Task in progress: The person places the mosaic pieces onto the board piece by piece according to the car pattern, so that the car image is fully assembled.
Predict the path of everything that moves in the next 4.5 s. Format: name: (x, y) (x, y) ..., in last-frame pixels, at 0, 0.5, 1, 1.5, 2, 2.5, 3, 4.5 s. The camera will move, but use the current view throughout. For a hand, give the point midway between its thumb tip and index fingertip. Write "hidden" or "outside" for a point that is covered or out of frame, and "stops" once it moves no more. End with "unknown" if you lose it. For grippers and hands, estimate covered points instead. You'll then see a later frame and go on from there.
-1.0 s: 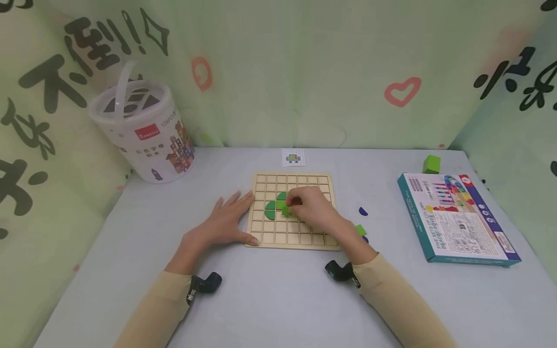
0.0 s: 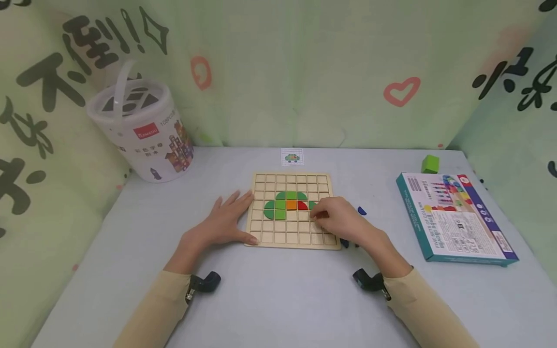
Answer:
light green square tile: (348, 232) (347, 231) (342, 227) (295, 212) stops
light green square tile: (359, 230) (359, 230) (359, 230) (359, 230) (359, 230) (358, 230) (357, 230) (303, 215)
right hand: (319, 218) (345, 229) (346, 225) (305, 209) (301, 219) (344, 219) (360, 229) (317, 219)

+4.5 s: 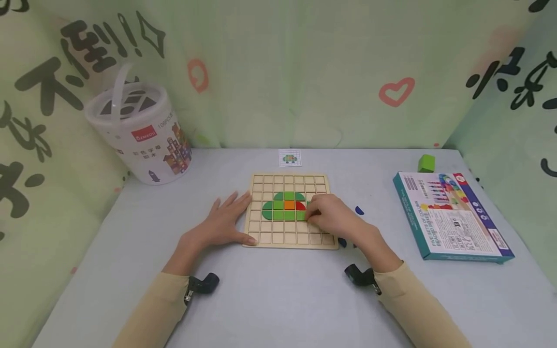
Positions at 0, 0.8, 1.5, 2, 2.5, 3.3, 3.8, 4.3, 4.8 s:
dark green quarter-circle tile: hidden (340, 227) (316, 217) stops
blue semicircle tile: (359, 210) (359, 210) (359, 210) (359, 210) (359, 210) hidden hidden (360, 207) (342, 212)
right hand: (314, 219) (347, 227) (325, 217) (321, 219) (320, 216) (321, 214) (348, 207) (363, 208) (346, 214)

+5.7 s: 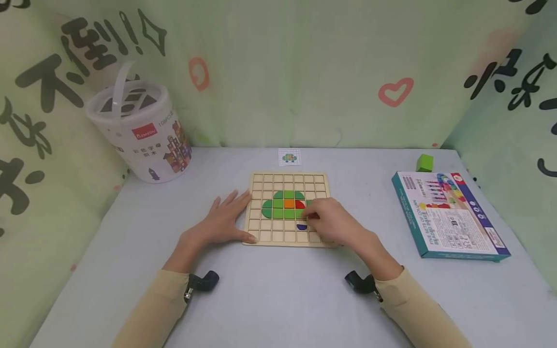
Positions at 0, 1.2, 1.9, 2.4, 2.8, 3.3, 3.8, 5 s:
blue semicircle tile: hidden (323, 225) (300, 222) stops
blue semicircle tile: (354, 241) (354, 241) (354, 241) (354, 241) (354, 241) (353, 240) (348, 239) (278, 224)
right hand: (312, 220) (331, 225) (307, 220) (313, 217) (352, 225) (355, 238) (352, 238) (289, 225)

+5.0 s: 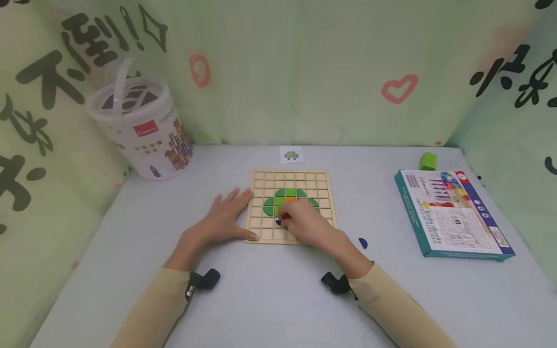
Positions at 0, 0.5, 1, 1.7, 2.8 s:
blue semicircle tile: (363, 243) (363, 243) (360, 242) (357, 240) (283, 217)
right hand: (290, 223) (288, 222) (335, 220) (362, 237) (295, 215)

